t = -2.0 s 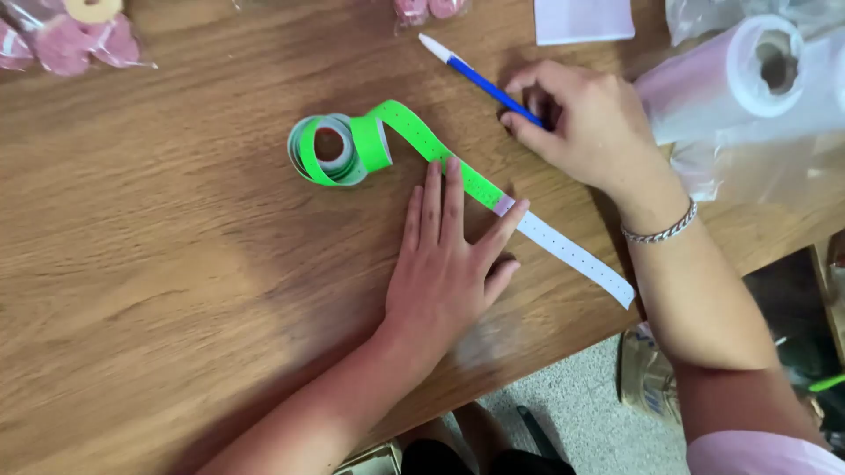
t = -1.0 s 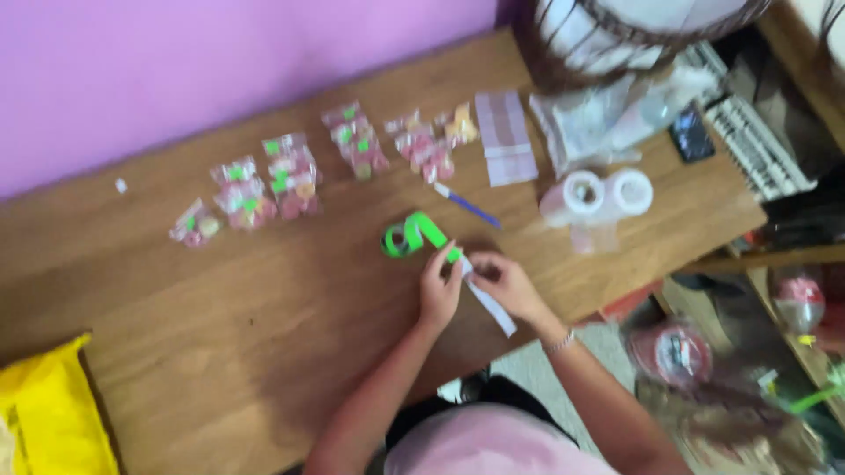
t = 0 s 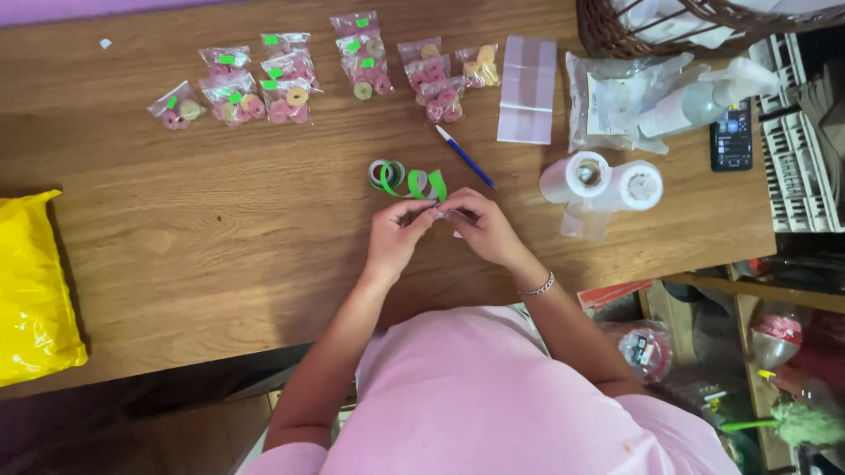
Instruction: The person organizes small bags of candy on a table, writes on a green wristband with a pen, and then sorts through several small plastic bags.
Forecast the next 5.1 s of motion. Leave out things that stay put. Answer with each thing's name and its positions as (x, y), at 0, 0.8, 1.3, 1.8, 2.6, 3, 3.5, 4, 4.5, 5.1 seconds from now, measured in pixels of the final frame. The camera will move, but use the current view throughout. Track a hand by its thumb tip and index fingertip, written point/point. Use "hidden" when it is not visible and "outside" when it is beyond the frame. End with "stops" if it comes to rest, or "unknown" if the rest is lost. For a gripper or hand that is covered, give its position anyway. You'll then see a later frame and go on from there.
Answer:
roll of green label tape: (389, 177) (388, 145) (415, 125) (415, 125) (415, 125) (415, 125) (415, 125) (417, 156) (415, 168) (401, 170)
small bag of pink ring candies: (442, 102) (442, 102) (442, 102) (452, 110) (453, 145) (456, 148) (460, 158) (462, 164) stops
left hand: (437, 211)/(435, 201) (445, 188)/(447, 185) (439, 127)/(424, 111) (440, 94)/(434, 90) (441, 130)/(444, 126) (452, 138)/(449, 110) (412, 130)/(411, 114) (394, 154)/(381, 133) (418, 171)/(413, 148) (437, 193)/(442, 179)
right hand: (445, 216)/(437, 211) (457, 188)/(452, 190) (482, 142)/(480, 141) (491, 128)/(491, 122) (465, 135)/(464, 131) (460, 142)/(473, 130) (469, 150)/(467, 141) (446, 174)/(444, 159) (418, 192)/(415, 173) (439, 194)/(434, 179)

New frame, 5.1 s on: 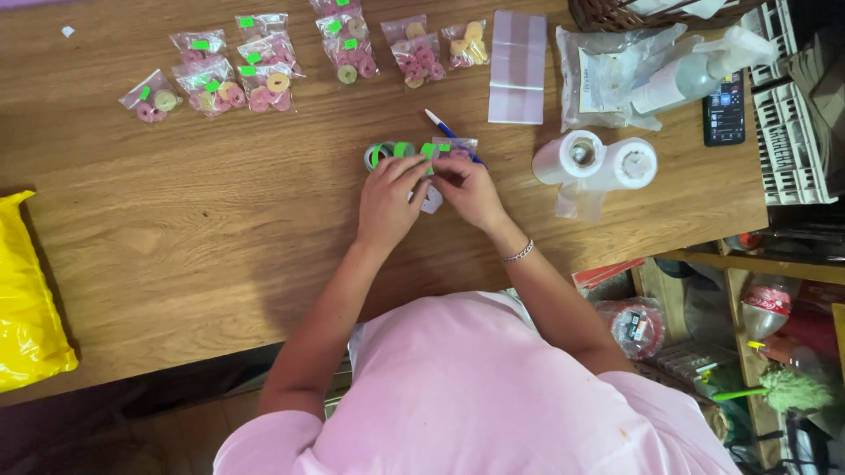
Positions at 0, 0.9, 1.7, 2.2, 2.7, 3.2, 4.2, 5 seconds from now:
small bag of pink ring candies: (419, 62) (419, 62) (419, 62) (436, 88) (436, 110) (443, 109) (421, 86) (415, 85)
left hand: (427, 179)/(432, 164) (429, 151)/(432, 145) (425, 44)/(411, 35) (432, 73)/(434, 68) (439, 99)/(445, 92) (436, 108)/(445, 96) (410, 66)/(410, 60) (408, 189)/(394, 177)
right hand: (429, 179)/(424, 164) (442, 150)/(438, 151) (470, 117)/(467, 119) (459, 87)/(458, 81) (446, 101)/(449, 95) (447, 110)/(476, 66) (411, 147)/(415, 132) (403, 153)/(406, 163)

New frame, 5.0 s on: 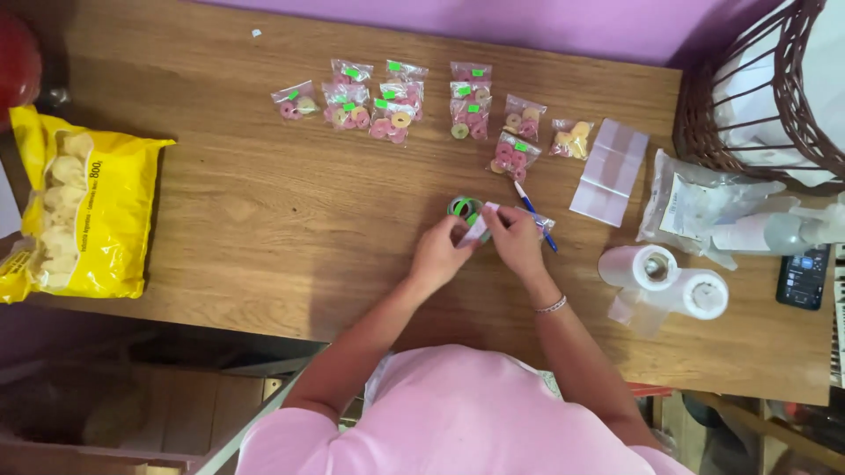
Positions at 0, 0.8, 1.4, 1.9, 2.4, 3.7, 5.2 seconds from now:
small bag of pink and yellow ring candies: (523, 117) (523, 117) (523, 117) (523, 117) (532, 116) (539, 140) (545, 100)
left hand: (479, 243)/(469, 228) (486, 238)/(492, 215) (477, 232)/(481, 231) (510, 224)/(515, 224) (522, 109)/(526, 100) (531, 125)/(545, 110) (542, 97)/(545, 78)
right hand: (485, 211)/(483, 220) (491, 238)/(486, 224) (487, 252)/(481, 238) (513, 225)/(510, 225) (562, 216)/(559, 218) (555, 145)/(553, 143) (782, 250)/outside

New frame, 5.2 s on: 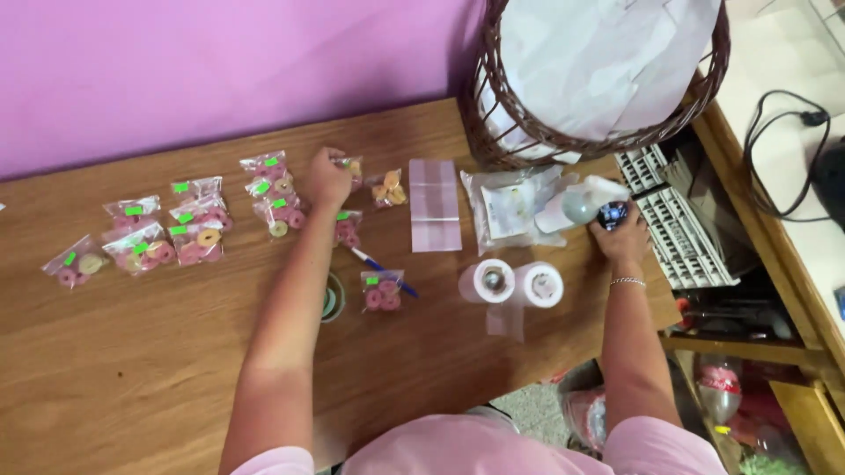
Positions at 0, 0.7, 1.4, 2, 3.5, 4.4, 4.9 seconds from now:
roll of green label tape: (329, 298) (329, 298) (329, 298) (329, 298) (329, 298) (294, 301) (281, 316)
small bag of pink ring candies: (382, 292) (382, 292) (381, 290) (359, 290) (334, 225) stops
small bag of pink ring candies: (346, 228) (340, 228) (343, 225) (347, 201) (331, 201) stops
small bag of mostly yellow ring candies: (387, 190) (387, 190) (387, 190) (387, 190) (386, 262) (381, 340) (350, 375)
left hand: (344, 171)/(339, 153) (341, 244)/(332, 222) (334, 223)/(333, 207) (340, 189)/(329, 173) (371, 263)/(376, 258) (274, 308)/(274, 298) (239, 333)/(228, 322)
right hand: (590, 223)/(629, 202) (597, 269)/(626, 257) (385, 300)/(383, 273) (368, 280)/(358, 275) (392, 267)/(386, 256) (373, 329)/(372, 327) (335, 338)/(333, 331)

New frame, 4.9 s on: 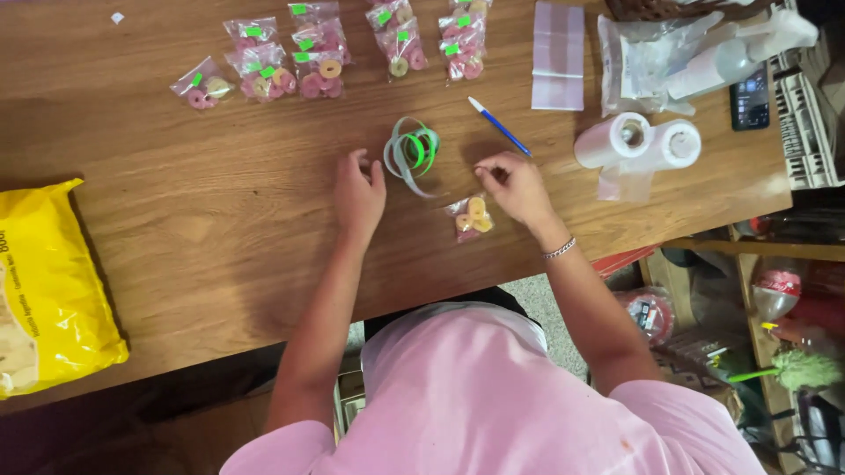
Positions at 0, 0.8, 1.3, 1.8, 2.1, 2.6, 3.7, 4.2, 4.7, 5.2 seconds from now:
roll of green label tape: (416, 150) (426, 144) (424, 144) (425, 140) (426, 143) (424, 131) (427, 122) stops
blue pen with white cap: (499, 127) (499, 127) (499, 127) (499, 127) (499, 127) (499, 127) (499, 127) (493, 115) (548, 106) (519, 123)
left hand: (376, 163)/(363, 152) (418, 153)/(401, 128) (401, 141)/(397, 126) (412, 114)/(403, 110) (365, 166)/(365, 156) (427, 219)/(429, 207) (456, 187)/(457, 157) (459, 180)/(452, 148) (461, 183)/(456, 155) (461, 186)/(455, 156)
right hand: (478, 172)/(475, 165) (433, 145)/(433, 133) (414, 154)/(414, 120) (425, 145)/(427, 145) (428, 137)/(430, 136) (425, 139)/(426, 128) (468, 158)/(466, 151) (495, 130)/(494, 112) (495, 110)/(512, 113) (452, 143)/(463, 138)

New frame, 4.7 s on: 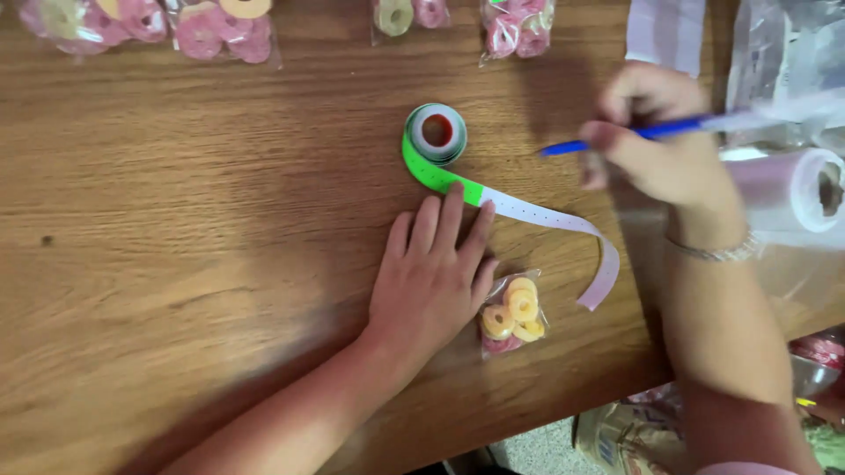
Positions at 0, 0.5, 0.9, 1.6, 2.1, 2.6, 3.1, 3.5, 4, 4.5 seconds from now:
blue pen with white cap: (687, 125) (609, 150) (591, 132) (589, 126) stops
right hand: (579, 125)/(621, 135) (474, 176)/(500, 172) (461, 187)/(489, 176) (453, 180)/(495, 187) (453, 181)/(497, 186) (458, 175)/(498, 184) (459, 174)/(497, 182) (459, 174)/(496, 183) (461, 173)/(497, 183) (464, 169)/(500, 181)

